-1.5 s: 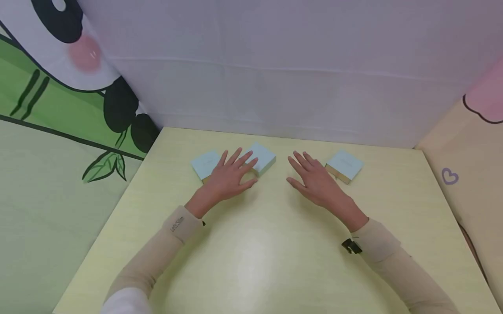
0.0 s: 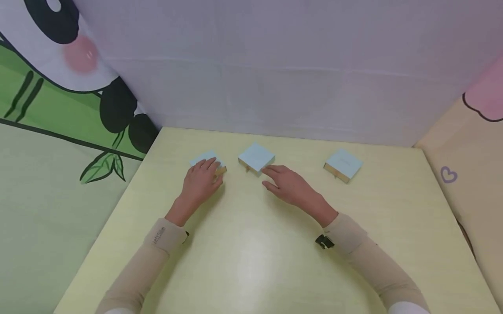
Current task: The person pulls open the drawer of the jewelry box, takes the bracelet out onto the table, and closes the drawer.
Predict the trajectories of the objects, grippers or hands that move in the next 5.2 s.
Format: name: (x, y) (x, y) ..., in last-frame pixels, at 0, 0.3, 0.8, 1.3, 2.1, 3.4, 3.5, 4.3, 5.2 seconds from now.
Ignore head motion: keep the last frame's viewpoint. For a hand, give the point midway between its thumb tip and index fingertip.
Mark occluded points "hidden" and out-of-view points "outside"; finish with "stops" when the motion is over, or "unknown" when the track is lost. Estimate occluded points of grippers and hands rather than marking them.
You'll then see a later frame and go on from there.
left hand: (214, 170) (211, 168) (212, 160) (213, 162) (213, 162) (200, 169) (204, 166) (204, 164) (197, 178)
right hand: (256, 178) (248, 180) (237, 181) (230, 181) (226, 182) (224, 182) (224, 181) (225, 176) (228, 172)

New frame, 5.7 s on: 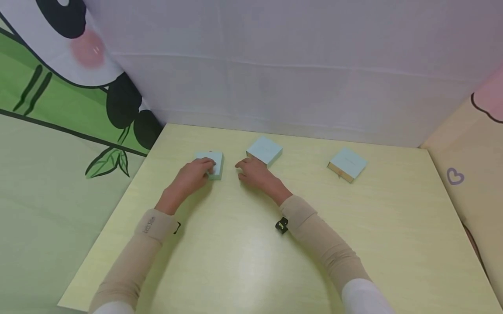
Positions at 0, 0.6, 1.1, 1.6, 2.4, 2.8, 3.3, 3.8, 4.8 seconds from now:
light blue jewelry box: (208, 165) (209, 163) (208, 164) (206, 162) (208, 161) (208, 162) (208, 161) (211, 154) (212, 155)
left hand: (203, 173) (210, 161) (208, 165) (201, 170) (206, 165) (205, 165) (205, 163) (209, 158) unknown
right hand: (231, 170) (228, 171) (227, 171) (225, 173) (219, 165) (215, 163) (214, 160) (219, 156) (233, 157)

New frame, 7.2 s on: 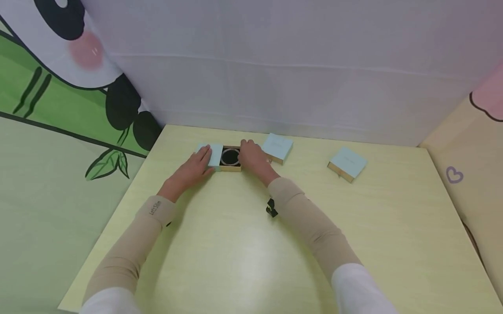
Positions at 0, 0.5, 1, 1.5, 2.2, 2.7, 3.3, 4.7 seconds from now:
silver bangle bracelet: (230, 157) (227, 156) (228, 157) (228, 157) (231, 159) (220, 172) (218, 185) (218, 178)
right hand: (235, 152) (216, 157) (218, 160) (219, 156) (221, 159) (210, 172) (206, 186) (213, 181)

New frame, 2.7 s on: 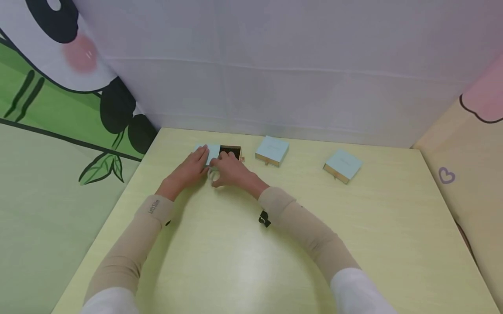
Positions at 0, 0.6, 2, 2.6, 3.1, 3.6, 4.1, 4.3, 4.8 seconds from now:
silver bangle bracelet: (216, 174) (214, 188) (215, 181) stops
right hand: (206, 175) (202, 188) (209, 183) (210, 180) (236, 162) (236, 162) (232, 160) (226, 161) (220, 161)

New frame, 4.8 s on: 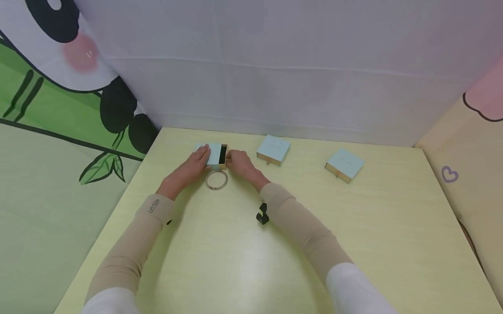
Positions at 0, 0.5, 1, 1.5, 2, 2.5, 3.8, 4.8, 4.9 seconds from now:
light blue jewelry box: (207, 155) (208, 156) (207, 156) (208, 155) (209, 155) (210, 154) (213, 148) stops
left hand: (203, 158) (202, 158) (203, 158) (205, 158) (208, 156) (208, 157) (212, 156) (235, 153) (245, 154)
right hand: (221, 160) (216, 160) (213, 161) (215, 161) (224, 163) (233, 164) (262, 160) (288, 164) (290, 164)

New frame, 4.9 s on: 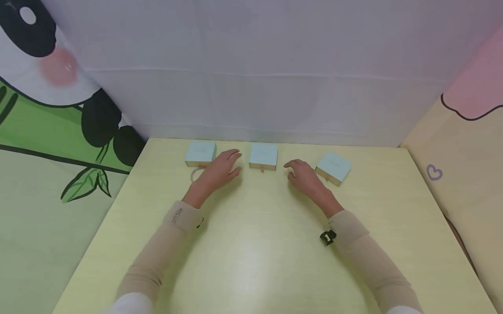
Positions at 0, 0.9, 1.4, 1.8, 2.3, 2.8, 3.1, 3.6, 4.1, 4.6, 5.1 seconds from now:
left hand: (234, 161) (266, 157) (267, 158) (261, 161) (256, 163) (256, 167) (257, 167) (261, 161) (267, 160) (260, 163) (255, 166)

